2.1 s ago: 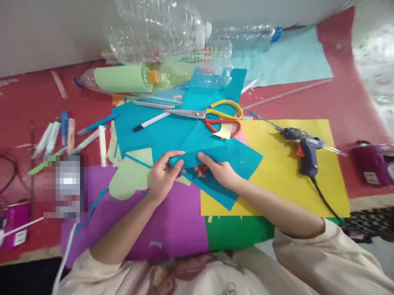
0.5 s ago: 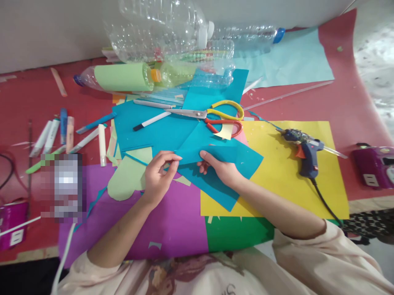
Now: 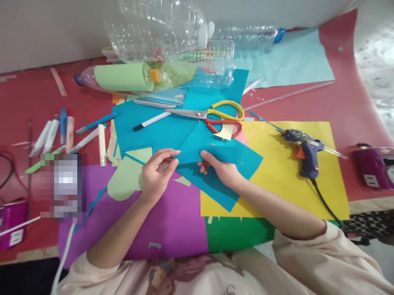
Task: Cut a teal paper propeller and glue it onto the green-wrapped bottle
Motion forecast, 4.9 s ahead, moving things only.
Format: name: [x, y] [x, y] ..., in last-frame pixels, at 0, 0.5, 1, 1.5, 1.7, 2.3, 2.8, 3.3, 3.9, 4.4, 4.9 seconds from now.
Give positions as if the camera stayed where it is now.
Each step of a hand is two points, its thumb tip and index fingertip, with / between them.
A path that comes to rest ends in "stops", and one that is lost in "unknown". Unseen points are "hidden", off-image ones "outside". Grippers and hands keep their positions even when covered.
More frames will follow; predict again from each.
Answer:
teal paper strip: [202, 154] [199, 163] [193, 161] [180, 176] [180, 174] [183, 170] [186, 164] [187, 161] stops
left hand: [179, 159]/[180, 153] [186, 165]/[185, 157] [183, 162]/[178, 166] [188, 170]/[183, 174] [187, 171]/[187, 173] [182, 162]/[186, 160] [189, 163]/[183, 157] stops
right hand: [201, 151]/[199, 166] [196, 159]/[198, 171] [192, 167]/[196, 178] [190, 169]/[193, 176] [191, 168]/[197, 178] [194, 164]/[198, 176] [196, 160]/[198, 167] [197, 158]/[201, 162] [197, 157]/[201, 160] [199, 154]/[202, 160] [200, 154]/[203, 160]

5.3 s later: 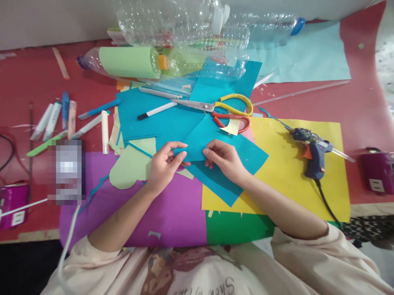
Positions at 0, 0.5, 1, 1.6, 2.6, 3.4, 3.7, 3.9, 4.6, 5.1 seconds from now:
teal paper strip: [191, 153] [190, 152] [190, 152] [195, 163] [193, 163] [192, 167] [189, 169] stops
scissors with red and yellow handles: [216, 107] [216, 107] [216, 107] [216, 107] [216, 107] [229, 92] [269, 108] [255, 159] [239, 189] [235, 188]
left hand: [188, 151]/[185, 148] [188, 149]/[183, 145] [186, 149]/[183, 144] [192, 164]/[195, 156] [197, 164]/[200, 172] [198, 160]/[201, 171] [199, 159]/[201, 169] [196, 159]/[200, 168] [201, 164]/[200, 173] [200, 163]/[198, 171]
right hand: [202, 150]/[206, 156] [201, 150]/[204, 159] [199, 155]/[206, 165] [194, 164]/[200, 164] [207, 144]/[206, 153] [228, 112]/[225, 97] [257, 115]/[251, 117] [255, 173]/[243, 159] [234, 200]/[239, 198] [230, 195]/[236, 198]

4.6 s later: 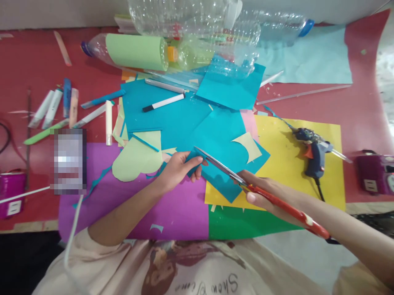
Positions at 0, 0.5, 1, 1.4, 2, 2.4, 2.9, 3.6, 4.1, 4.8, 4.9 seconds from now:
teal paper strip: [193, 161] [193, 161] [193, 161] [193, 163] [194, 164] [193, 164] [194, 164] [194, 164] [195, 164] [200, 154] [201, 149]
scissors with red and yellow handles: [245, 184] [241, 183] [240, 183] [240, 183] [240, 182] [240, 182] [241, 183] [241, 179] [225, 116] stops
left hand: [207, 158]/[205, 167] [205, 158]/[202, 166] [205, 158]/[202, 167] [200, 156]/[203, 168] [200, 155]/[203, 168] [199, 153]/[203, 168] [199, 151]/[203, 168] [199, 152]/[204, 169] [200, 152]/[205, 166] [203, 162]/[205, 142] [203, 160]/[202, 139]
right hand: [240, 193]/[242, 193] [235, 189]/[240, 193] [236, 189]/[239, 193] [237, 191]/[237, 193] [236, 191]/[237, 192] [235, 189]/[234, 193] [236, 189]/[237, 192] [234, 190]/[235, 188] [232, 123]/[223, 111] [206, 147]/[206, 151] [208, 142]/[209, 147]

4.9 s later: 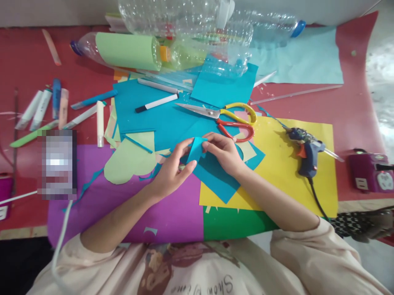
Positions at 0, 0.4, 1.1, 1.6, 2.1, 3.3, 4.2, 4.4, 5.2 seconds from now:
teal paper strip: [195, 151] [199, 149] [201, 157] [200, 148] [209, 144] [195, 162] [193, 167] [194, 167] [199, 171]
scissors with red and yellow handles: [220, 115] [220, 115] [220, 115] [220, 115] [220, 115] [221, 115] [255, 149] [265, 159] [246, 167]
left hand: [197, 162]/[196, 140] [192, 155]/[192, 139] [193, 163]/[197, 166] [194, 161]/[198, 153] [205, 177]/[205, 175] [194, 159]/[198, 144] [192, 157]/[197, 142] [193, 159]/[197, 141] [196, 169]/[206, 151]
right hand: [202, 144]/[203, 149] [203, 142]/[205, 146] [208, 134]/[213, 143] [202, 141]/[211, 150] [219, 124]/[226, 136] [237, 131]/[226, 110] unknown

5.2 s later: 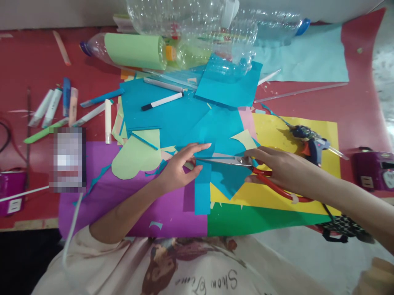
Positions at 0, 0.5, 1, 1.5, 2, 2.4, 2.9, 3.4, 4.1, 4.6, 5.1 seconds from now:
teal paper strip: [203, 167] [203, 167] [203, 168] [203, 167] [203, 168] [203, 168] [198, 162] [194, 144] [193, 134] [181, 124] [198, 143]
short teal paper piece: hidden hidden hidden hidden hidden hidden hidden hidden [206, 164] [211, 145] [211, 145]
scissors with red and yellow handles: [249, 163] [250, 163] [251, 163] [250, 163] [252, 164] [252, 164] [251, 156] [250, 136] stops
left hand: [200, 165]/[210, 147] [201, 166]/[210, 147] [201, 166]/[211, 147] [200, 166]/[210, 147] [199, 166]/[210, 148] [200, 166]/[211, 147] [197, 159]/[204, 138] [197, 153]/[198, 134] [193, 153]/[198, 135] [187, 145]/[185, 126] [199, 155]/[201, 149]
right hand: [241, 175]/[241, 161] [242, 174]/[241, 162] [241, 175]/[240, 162] [242, 175]/[240, 163] [243, 176]/[240, 163] [247, 178]/[241, 163] [245, 163]/[245, 154] [254, 141]/[249, 130] [198, 171]/[201, 159] [213, 151]/[216, 140] [217, 147]/[208, 145]

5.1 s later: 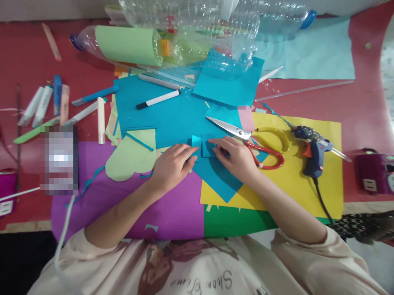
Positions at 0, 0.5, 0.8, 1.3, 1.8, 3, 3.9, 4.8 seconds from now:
left hand: [196, 157]/[198, 149] [193, 158]/[195, 145] [193, 158]/[194, 144] [195, 156]/[193, 143] [196, 156]/[198, 146] [196, 157]/[201, 149] [202, 169]/[203, 150] [202, 170]/[202, 151]
right hand: [215, 148]/[206, 145] [209, 152]/[201, 144] [209, 153]/[200, 144] [207, 155]/[201, 141] [207, 154]/[201, 142] [207, 153]/[201, 142] [209, 153]/[203, 140] [164, 102]/[155, 94]

